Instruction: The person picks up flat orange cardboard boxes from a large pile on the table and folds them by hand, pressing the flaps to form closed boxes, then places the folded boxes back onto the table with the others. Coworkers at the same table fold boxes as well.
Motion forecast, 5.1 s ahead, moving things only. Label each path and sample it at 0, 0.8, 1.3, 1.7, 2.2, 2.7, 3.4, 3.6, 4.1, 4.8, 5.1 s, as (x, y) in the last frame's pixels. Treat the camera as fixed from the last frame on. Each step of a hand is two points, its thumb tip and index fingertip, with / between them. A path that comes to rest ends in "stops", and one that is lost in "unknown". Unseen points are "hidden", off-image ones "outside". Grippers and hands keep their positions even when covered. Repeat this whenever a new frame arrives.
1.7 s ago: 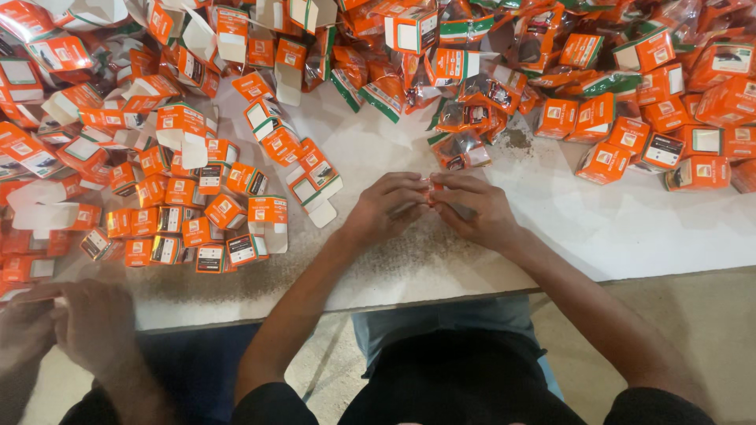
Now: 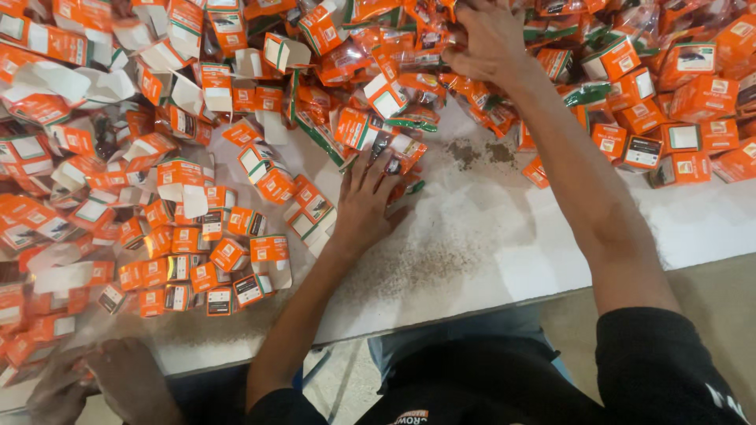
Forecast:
orange plastic packet with green edge: hidden hidden (371, 114) (371, 114) (371, 114) (371, 114) (406, 153) (413, 144) (486, 79) (528, 205) (478, 201)
orange box with white flaps: hidden hidden hidden hidden hidden hidden (287, 93) (290, 69) (432, 147) (474, 227) (458, 206)
bunch of orange plastic packets: (435, 33) (329, 123) (324, 129) (324, 129) (324, 129) (324, 129) hidden hidden hidden hidden hidden
left hand: (407, 211)/(397, 178) (373, 238)/(322, 194) (367, 227)/(318, 185) (372, 228)/(324, 188) (381, 215)/(329, 174) (393, 246)/(351, 191) (310, 119)/(236, 92) (319, 77)/(285, 45) (445, 179)/(429, 145) (471, 248)/(473, 206) (466, 231)/(456, 179)
right hand: (435, 49)/(456, 23) (336, 167)/(333, 130) unknown

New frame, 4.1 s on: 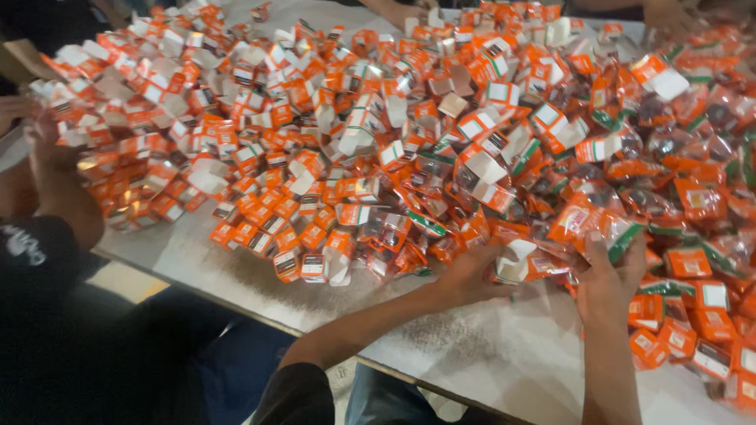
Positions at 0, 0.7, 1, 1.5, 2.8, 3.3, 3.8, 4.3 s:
orange plastic packet with green edge: (594, 227) (591, 334) (544, 312) (534, 308) (516, 320) (516, 316) (522, 320) hidden
orange box with white flaps: (515, 262) (519, 347) (512, 324) (511, 329) (507, 332) (517, 326) (523, 329) (521, 334)
left hand: (513, 293)/(513, 259) (507, 366)/(528, 327) (507, 350)/(522, 299) (513, 358)/(529, 298) (504, 352)/(520, 308) (508, 353)/(516, 302) (508, 350)/(511, 310) (505, 348)/(513, 334)
right hand: (590, 236)/(612, 219) (576, 367)/(625, 357) (534, 336)/(565, 335) (531, 340)/(545, 320) (514, 360)/(517, 328) (507, 340)/(526, 317) (503, 352)/(550, 324) (513, 359)/(524, 339)

